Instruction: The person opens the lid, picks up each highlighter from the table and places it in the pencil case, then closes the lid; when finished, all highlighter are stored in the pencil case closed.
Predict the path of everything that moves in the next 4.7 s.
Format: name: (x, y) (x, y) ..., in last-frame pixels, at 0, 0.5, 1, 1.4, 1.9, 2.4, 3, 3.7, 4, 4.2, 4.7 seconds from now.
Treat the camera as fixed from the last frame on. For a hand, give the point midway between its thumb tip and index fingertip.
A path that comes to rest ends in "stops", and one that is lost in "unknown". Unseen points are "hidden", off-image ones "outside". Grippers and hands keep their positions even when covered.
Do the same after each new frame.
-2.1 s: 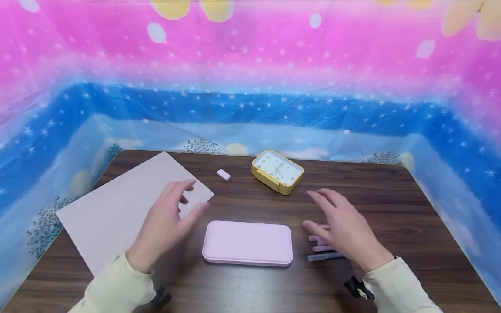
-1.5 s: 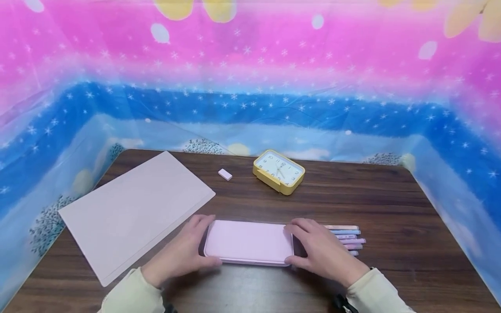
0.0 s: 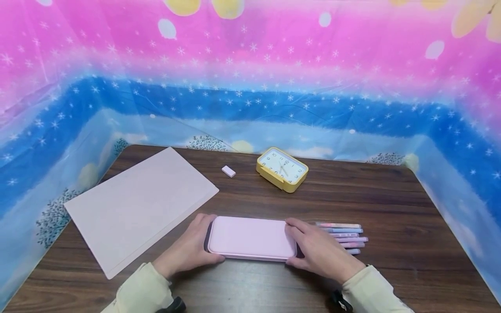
pink pencil case: (252, 238) (252, 238) (253, 238) (253, 238) (255, 232) (255, 226) stops
right hand: (279, 239) (278, 241) (278, 238) (285, 223) (292, 206) (290, 195) (289, 192) (296, 192) (316, 192) (332, 198) (345, 218)

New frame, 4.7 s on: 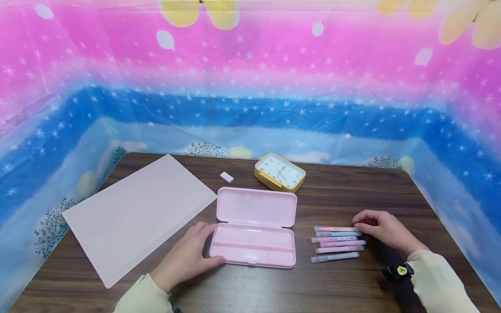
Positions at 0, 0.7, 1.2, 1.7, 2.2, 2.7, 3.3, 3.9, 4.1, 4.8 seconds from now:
peach highlighter: (336, 229) (334, 226) (333, 221) (338, 210) (309, 206) (269, 225) (256, 242) stops
right hand: (343, 221) (340, 221) (340, 219) (347, 211) (320, 206) (284, 219) (270, 238) (269, 239) (274, 231) (340, 202)

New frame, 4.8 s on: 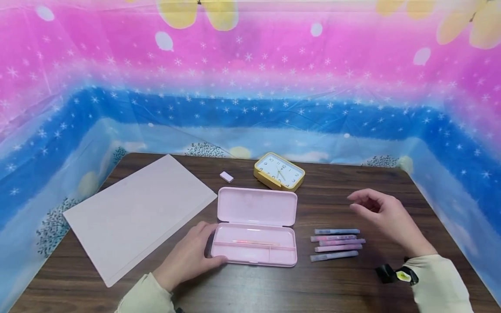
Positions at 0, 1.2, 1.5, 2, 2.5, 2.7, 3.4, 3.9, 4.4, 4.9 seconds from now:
light blue highlighter: (337, 231) (336, 228) (337, 226) (340, 216) (320, 206) (300, 209) (265, 234) (260, 237) stops
right hand: (338, 202) (344, 227) (346, 226) (352, 218) (333, 207) (316, 209) (277, 229) (274, 232) (290, 219) (340, 210)

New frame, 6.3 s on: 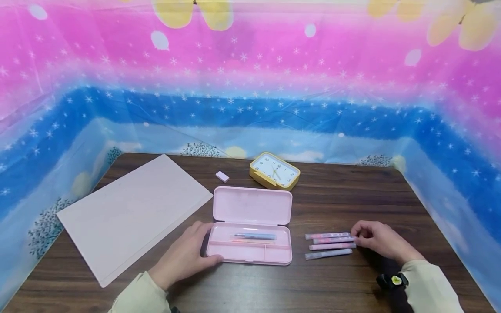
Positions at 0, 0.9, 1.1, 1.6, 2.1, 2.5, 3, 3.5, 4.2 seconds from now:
pink and lilac highlighter: (335, 240) (334, 228) (329, 223) (310, 216) (278, 219) (260, 231) (254, 235) stops
right hand: (343, 235) (345, 227) (341, 223) (322, 216) (293, 218) (275, 228) (270, 230) (274, 225) (305, 214)

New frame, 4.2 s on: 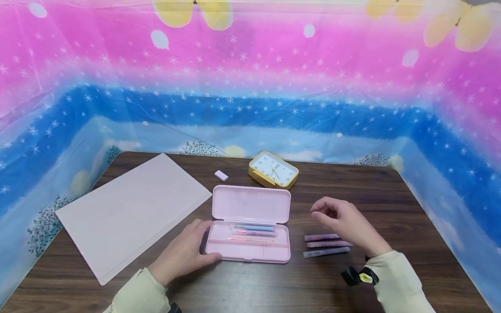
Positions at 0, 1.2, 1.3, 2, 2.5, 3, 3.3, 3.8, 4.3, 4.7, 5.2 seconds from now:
pink and lilac highlighter: (324, 237) (324, 237) (328, 237) (324, 229) (324, 227) (318, 217) (305, 212) (272, 217) (260, 223) (254, 232) (253, 235)
right hand: (304, 212) (337, 227) (337, 228) (333, 228) (334, 226) (330, 217) (317, 213) (290, 216) (275, 222) (271, 229) (270, 229)

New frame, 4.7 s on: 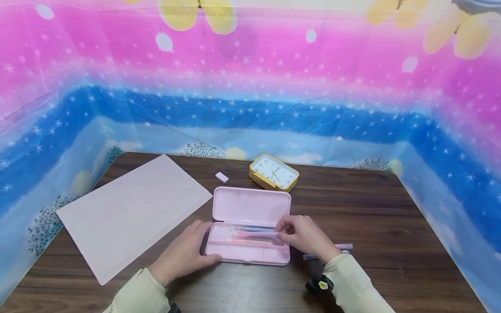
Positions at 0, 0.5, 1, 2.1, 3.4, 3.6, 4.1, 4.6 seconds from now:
pale pink highlighter: (344, 246) (344, 246) (344, 246) (344, 246) (329, 235) (326, 229) (292, 218) (265, 225)
right hand: (271, 231) (270, 231) (279, 227) (342, 231) (341, 238) (339, 233) (313, 224) (286, 230)

